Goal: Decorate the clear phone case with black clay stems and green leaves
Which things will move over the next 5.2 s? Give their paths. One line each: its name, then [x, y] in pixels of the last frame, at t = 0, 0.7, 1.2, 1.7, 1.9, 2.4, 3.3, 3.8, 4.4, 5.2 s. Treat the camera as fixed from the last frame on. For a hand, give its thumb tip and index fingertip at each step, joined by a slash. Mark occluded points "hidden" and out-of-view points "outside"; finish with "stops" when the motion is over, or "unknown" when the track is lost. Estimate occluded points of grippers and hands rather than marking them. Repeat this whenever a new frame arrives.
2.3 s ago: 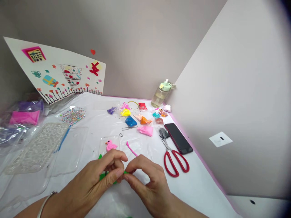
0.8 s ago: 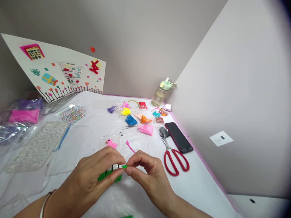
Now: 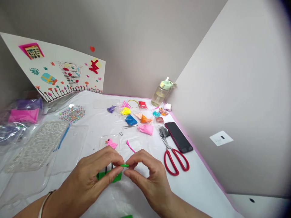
left hand: [120, 167]/[125, 169] [126, 168]/[127, 176] [125, 167]/[125, 173] [123, 167]/[126, 172] [123, 168]/[127, 170] [123, 169]/[126, 171] [125, 166]/[125, 171] [125, 167]/[124, 174] [124, 165]/[124, 169] [120, 166]/[126, 161]
right hand: [124, 170]/[125, 170] [129, 168]/[129, 166] [125, 172]/[129, 167] [125, 170]/[127, 170] [126, 168]/[128, 169] [126, 169]/[127, 170] [125, 169]/[126, 170] [125, 170]/[126, 170] [128, 166]/[129, 168] [128, 166]/[129, 168]

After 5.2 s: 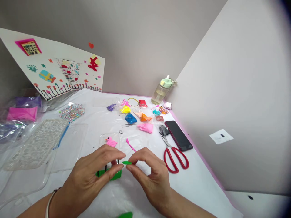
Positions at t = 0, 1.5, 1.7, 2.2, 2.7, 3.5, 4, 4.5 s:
small green clay leaf: [127, 163] [126, 164] [126, 163] [124, 163] [124, 163] [126, 159] [118, 157] [109, 160]
left hand: [119, 164]/[126, 159] [120, 164]/[125, 165] [120, 165]/[126, 165] [126, 164]/[126, 167] [125, 164]/[125, 167] [122, 162]/[125, 155] [115, 156]/[117, 156] unknown
right hand: [127, 165]/[128, 167] [126, 167]/[127, 168] [126, 166]/[126, 167] [126, 166]/[126, 168] [127, 164]/[127, 167] [128, 160]/[128, 164] [128, 160]/[126, 156] [121, 167]/[119, 171]

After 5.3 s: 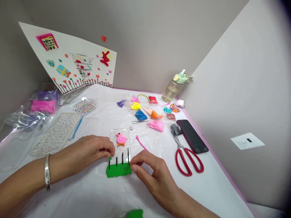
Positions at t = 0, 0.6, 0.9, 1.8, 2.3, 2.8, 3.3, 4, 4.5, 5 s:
pink sculpting tool: [142, 145] [142, 145] [142, 145] [142, 145] [142, 145] [142, 145] [145, 141] [124, 143] [122, 146] [122, 147]
left hand: [112, 153]/[111, 159] [112, 152]/[111, 159] [111, 152]/[111, 159] [112, 154]/[118, 146] [110, 156]/[115, 149] [114, 151]/[111, 149] [111, 131]/[110, 133] [111, 133]/[114, 134] [111, 134]/[111, 138] [112, 135]/[111, 138]
right hand: [132, 166]/[130, 170] [133, 167]/[129, 170] [132, 167]/[130, 170] [133, 167]/[130, 171] [133, 167]/[130, 172] [144, 148]/[144, 149] [149, 145]/[147, 148] [127, 141]/[123, 151] [122, 145]/[121, 155] [121, 145]/[121, 155]

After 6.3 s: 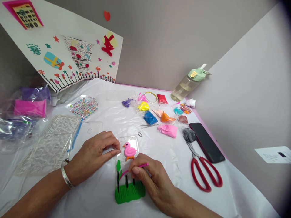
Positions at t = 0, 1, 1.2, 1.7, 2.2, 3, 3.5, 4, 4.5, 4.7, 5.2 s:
pink sculpting tool: [135, 168] [140, 158] [143, 169] [133, 187] [130, 189] [127, 189] [131, 187] [129, 186] [129, 187] [128, 187] [130, 191]
right hand: [134, 166]/[132, 178] [142, 162]/[135, 168] [145, 169]/[139, 179] [139, 207]/[129, 198] [133, 207]/[128, 202] [129, 201]/[125, 203] [136, 190]/[129, 199] [135, 192]/[130, 201] [133, 195]/[130, 204] [134, 196]/[130, 204] [134, 205]/[131, 211]

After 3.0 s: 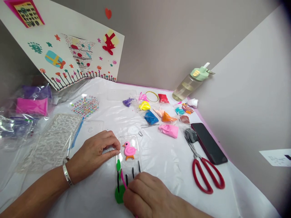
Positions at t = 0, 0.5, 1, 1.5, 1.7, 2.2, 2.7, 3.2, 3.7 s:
pink sculpting tool: [127, 189] [130, 187] [129, 186] [128, 187] [128, 187] [130, 192] [138, 191] [183, 179] hidden
right hand: [129, 202]/[125, 203] [135, 191]/[128, 199] [135, 193]/[129, 201] [133, 195]/[129, 204] [134, 196]/[130, 204] [133, 206]/[131, 211] [145, 199]/[135, 202] [201, 175]/[184, 187] [215, 146]/[220, 139]

